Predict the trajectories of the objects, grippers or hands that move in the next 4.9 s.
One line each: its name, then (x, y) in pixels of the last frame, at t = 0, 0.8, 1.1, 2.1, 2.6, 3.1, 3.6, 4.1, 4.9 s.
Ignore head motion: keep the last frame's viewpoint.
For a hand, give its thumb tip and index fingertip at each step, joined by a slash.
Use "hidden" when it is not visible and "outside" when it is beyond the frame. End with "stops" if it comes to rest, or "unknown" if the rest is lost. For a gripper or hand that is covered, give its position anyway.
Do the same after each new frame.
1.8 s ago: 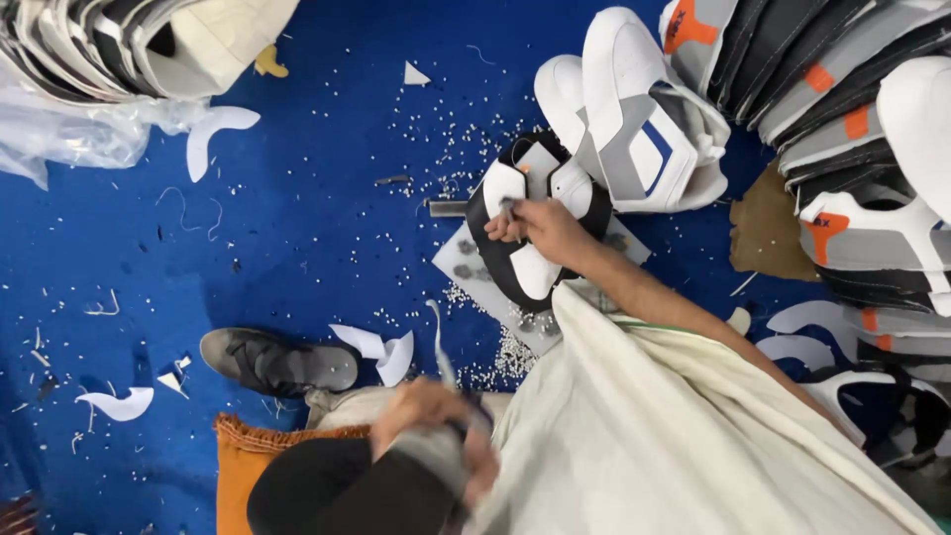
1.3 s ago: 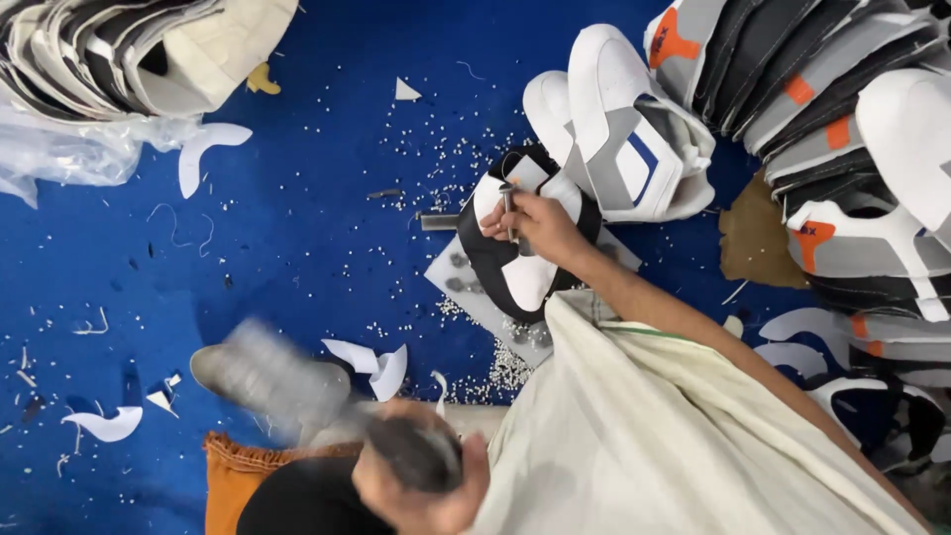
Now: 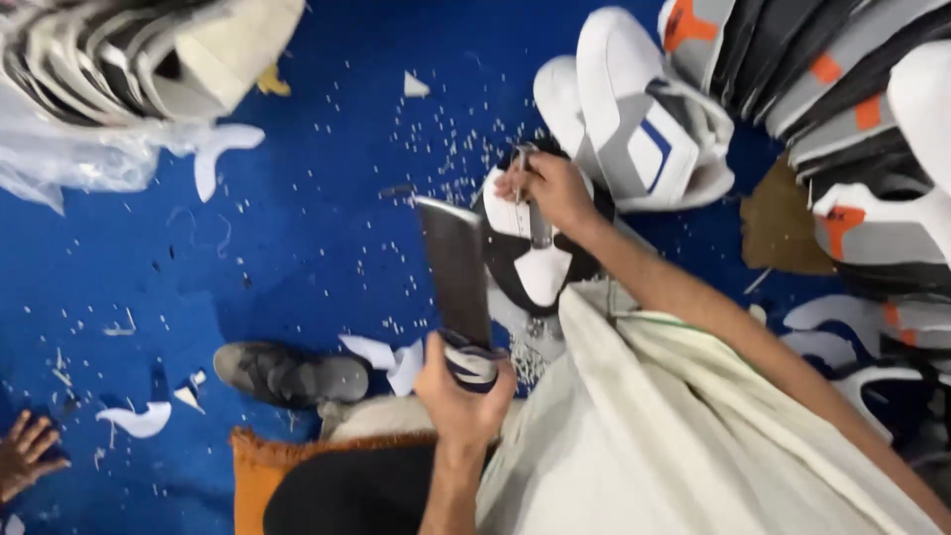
flat metal striking bar with wrapped handle: (458, 290) (461, 328) (481, 388) (481, 388) (468, 364) (455, 340) (447, 335) (490, 304) (477, 287)
small metal hole punch: (522, 172) (540, 181) hidden hidden (555, 217) (537, 231) (538, 217) (548, 197) (559, 163)
white and grey shoe upper with blue stripes: (646, 122) (646, 122) (646, 143) (555, 236) (540, 221) stops
left hand: (501, 357)/(471, 348) (485, 401)/(449, 374) (483, 282)/(436, 259) (502, 274)/(514, 249) (516, 386)/(510, 335) (499, 431)/(449, 376) (497, 390)/(466, 372) (519, 366)/(488, 352) (518, 356)/(483, 341)
right hand: (516, 187)/(507, 190) (540, 181)/(532, 177) (668, 175)/(699, 153) (589, 247)/(565, 226) (546, 237)/(539, 228) (535, 243)/(524, 230) (534, 211)/(527, 216) (539, 209)/(531, 210) (546, 182)/(542, 189)

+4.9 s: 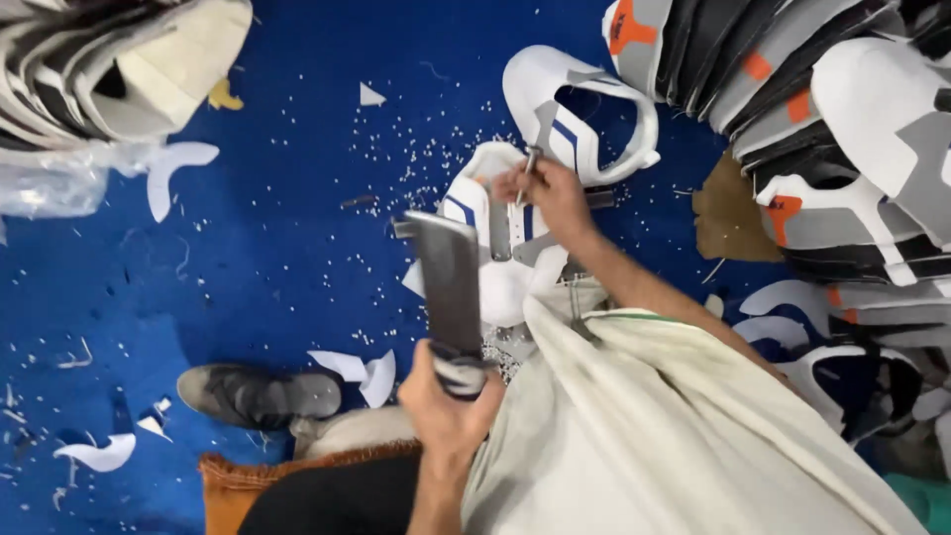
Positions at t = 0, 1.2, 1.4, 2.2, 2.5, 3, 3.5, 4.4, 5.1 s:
flat metal striking bar with wrapped handle: (450, 302) (399, 349) (374, 516) (421, 337) (450, 306) (410, 307) (382, 316) (439, 405) (439, 405)
small metal hole punch: (528, 172) (491, 233) (485, 221) (489, 197) (490, 223) (485, 182) (482, 178) (666, 146) hidden
white and grey shoe upper with blue stripes: (502, 235) (502, 235) (502, 235) (502, 235) (502, 235) (502, 235) (502, 235) (456, 204) hidden
white and grey shoe upper with blue stripes: (576, 116) (576, 116) (576, 116) (576, 116) (576, 116) (576, 116) (576, 116) (593, 98) (506, 146)
left hand: (494, 368)/(459, 355) (463, 405)/(432, 399) (459, 434)/(413, 426) (477, 390)/(440, 374) (478, 376)/(446, 366) (464, 374)/(426, 367) (462, 380)/(422, 379) (433, 215)/(412, 201) (457, 233)/(476, 207)
right hand: (515, 192)/(512, 199) (488, 234)/(479, 226) (483, 242)/(476, 239) (486, 213)/(479, 216) (484, 210)/(478, 215) (483, 193)/(477, 199) (480, 184)/(473, 191) (638, 156)/(634, 138) (521, 176)/(514, 158)

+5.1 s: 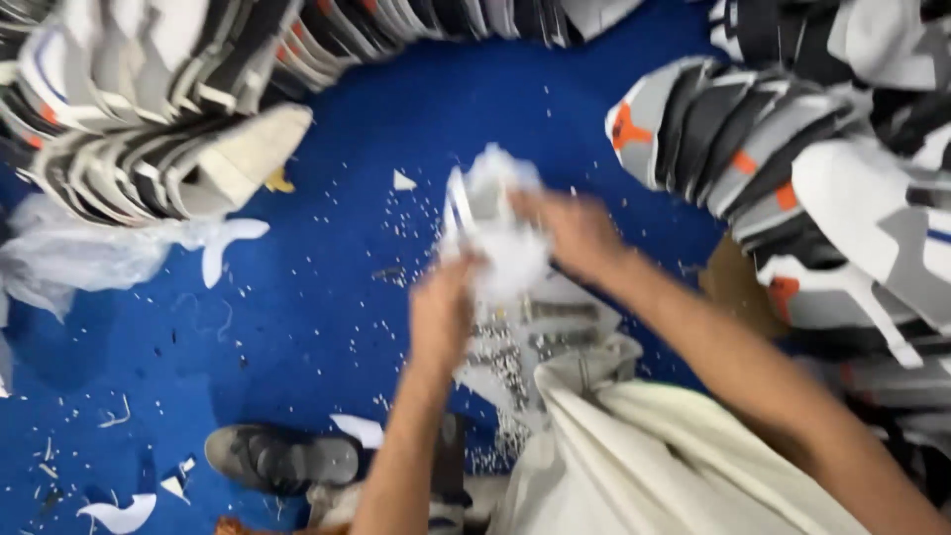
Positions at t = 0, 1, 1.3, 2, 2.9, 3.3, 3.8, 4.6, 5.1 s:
flat metal striking bar with wrapped handle: (450, 461) (439, 435) (466, 474) (495, 362) (463, 346) (467, 359) (471, 362) (460, 363) (420, 397)
small metal hole punch: hidden (517, 284) (516, 331) (532, 296) (521, 228) (533, 225) (544, 232) (503, 261) (491, 246)
white and grey shoe upper with blue stripes: (495, 230) (487, 306) stops
left hand: (467, 292)/(484, 268) (472, 527)/(421, 458) (514, 472)/(476, 443) (512, 430)/(484, 419) (505, 409)/(470, 400) (498, 423)/(472, 420) (497, 421)/(470, 407) (492, 433)/(463, 421) (480, 412)/(438, 402)
right hand: (527, 239)/(520, 224) (518, 302)/(509, 301) (519, 330)/(503, 319) (528, 293)/(514, 287) (517, 236)/(514, 235) (532, 237)/(526, 238) (545, 233)/(536, 233) (493, 275)/(488, 275) (489, 260)/(486, 260)

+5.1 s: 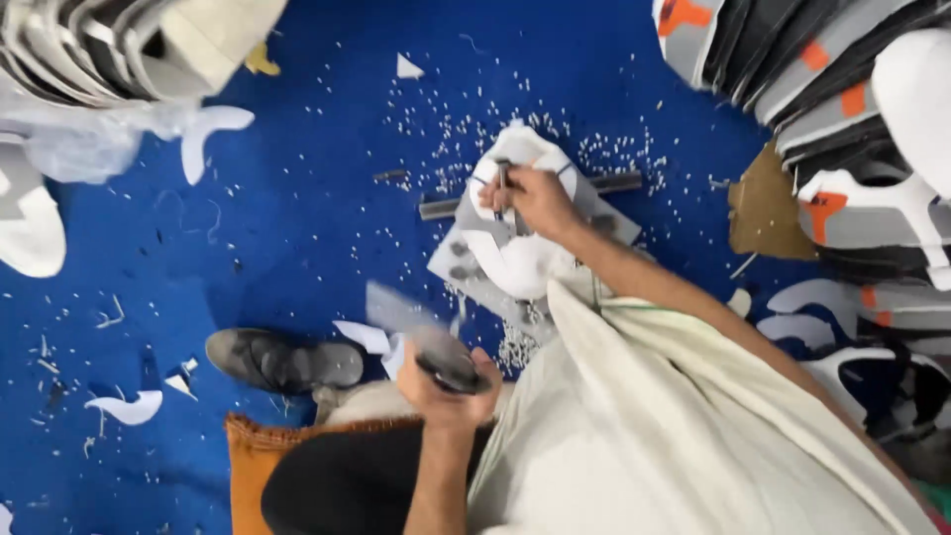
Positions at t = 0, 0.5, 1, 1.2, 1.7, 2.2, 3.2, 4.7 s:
flat metal striking bar with wrapped handle: (423, 342) (486, 281) (473, 284) (368, 345) (465, 408) (465, 408) hidden (420, 395)
small metal hole punch: (501, 187) (501, 195) (502, 203) (504, 173) (668, 195) (626, 203) (550, 218) (529, 184)
white and grey shoe upper with blue stripes: (520, 213) (520, 213) (520, 213) (520, 213) (520, 213) (301, 58) hidden hidden
white and grey shoe upper with blue stripes: (918, 104) (918, 104) (918, 104) (918, 104) (918, 104) outside (538, 236) (546, 233)
left hand: (485, 360)/(442, 348) (491, 347)/(461, 340) (493, 346)/(460, 332) (474, 357)/(418, 350) (443, 387)/(402, 360) (505, 212)/(490, 181) (525, 376)/(523, 318) (504, 359)/(475, 349)
right hand: (498, 203)/(494, 203) (499, 197)/(491, 197) (507, 203)/(492, 196) (494, 176)/(491, 178) (667, 195)/(658, 188) outside (546, 243)/(547, 244) (531, 209)/(523, 209)

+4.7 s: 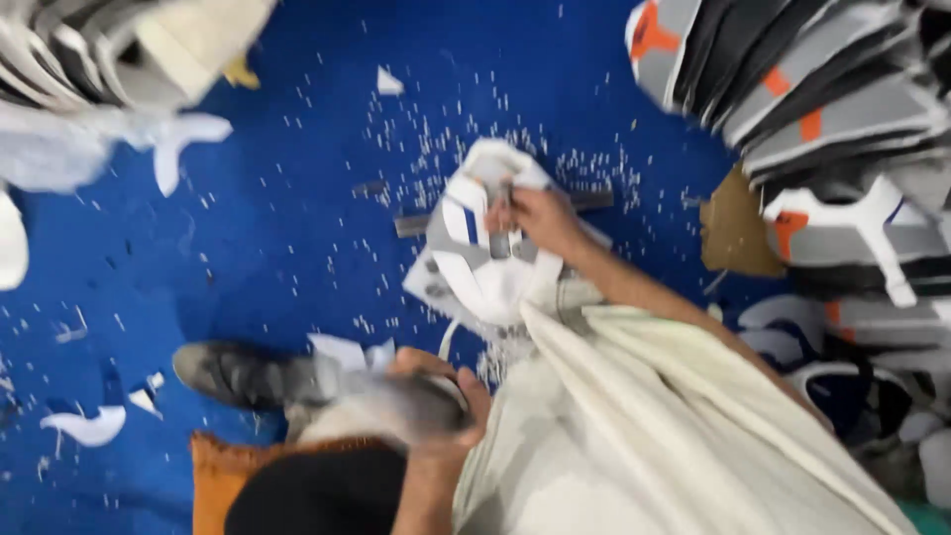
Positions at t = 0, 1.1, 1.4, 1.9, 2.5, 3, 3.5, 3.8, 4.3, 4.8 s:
flat metal striking bar with wrapped handle: (389, 409) (458, 299) (489, 281) (376, 362) (374, 348) (381, 371) (415, 408) (420, 321) (376, 347) (437, 388)
small metal hole punch: (507, 201) (529, 189) (511, 210) (481, 247) (489, 222) (483, 226) (475, 222) (482, 202) (484, 196) (583, 165)
left hand: (474, 373)/(446, 363) (491, 360)/(455, 352) (489, 344)/(454, 328) (460, 417)/(415, 413) (460, 394)/(414, 385) (465, 402)/(431, 404) (460, 379)/(426, 375) (469, 378)/(437, 376) (457, 395)/(408, 384) (464, 452)/(419, 442)
right hand: (508, 225)/(500, 224) (523, 203)/(519, 211) (518, 214)/(507, 207) (482, 256)/(476, 255) (491, 242)/(480, 242) (482, 229)/(476, 233) (480, 234)/(471, 238) (477, 216)/(470, 218) (482, 202)/(474, 203) (579, 166)/(572, 166)

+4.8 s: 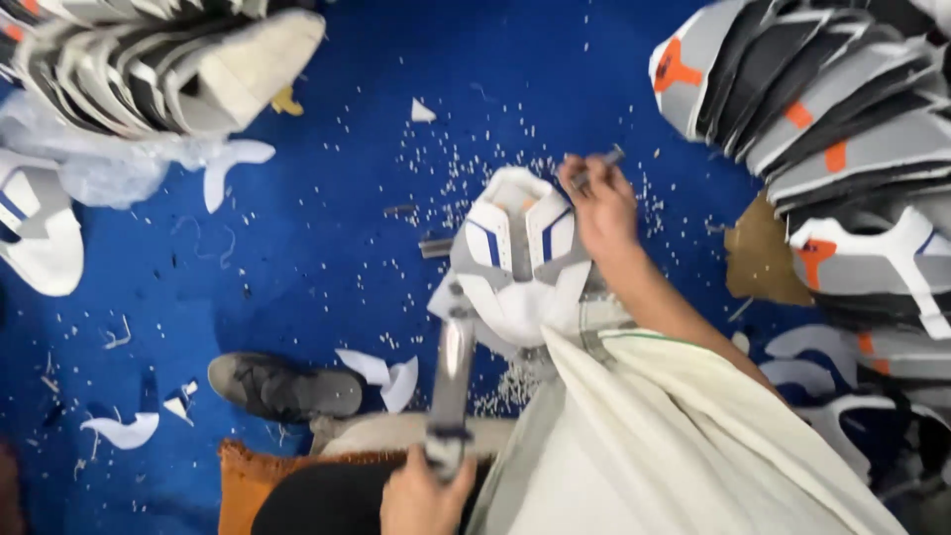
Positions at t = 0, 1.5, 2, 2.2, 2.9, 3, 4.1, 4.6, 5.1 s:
flat metal striking bar with wrapped handle: (450, 386) (484, 392) stops
small metal hole punch: (597, 166) hidden hidden (609, 252) hidden hidden hidden (571, 316) (549, 240)
white and grey shoe upper with blue stripes: (877, 260) (493, 251) (535, 244) (502, 275) (515, 259) (516, 251) (539, 255) (532, 241) (530, 239)
left hand: (476, 451)/(432, 440) (419, 307)/(433, 286) (510, 278)/(481, 237) (460, 298)/(453, 269) (512, 336)/(527, 302) (518, 343)/(532, 306) (509, 309)/(525, 286) (531, 344)/(540, 303) (502, 468)/(457, 399)
right hand: (593, 167)/(586, 167) (614, 301)/(593, 283) (549, 287)/(540, 269) (565, 279)/(572, 230) (580, 314)/(543, 285) (580, 311)/(547, 288) (579, 288)/(549, 262) (580, 309)/(553, 285) (545, 246)/(542, 248)

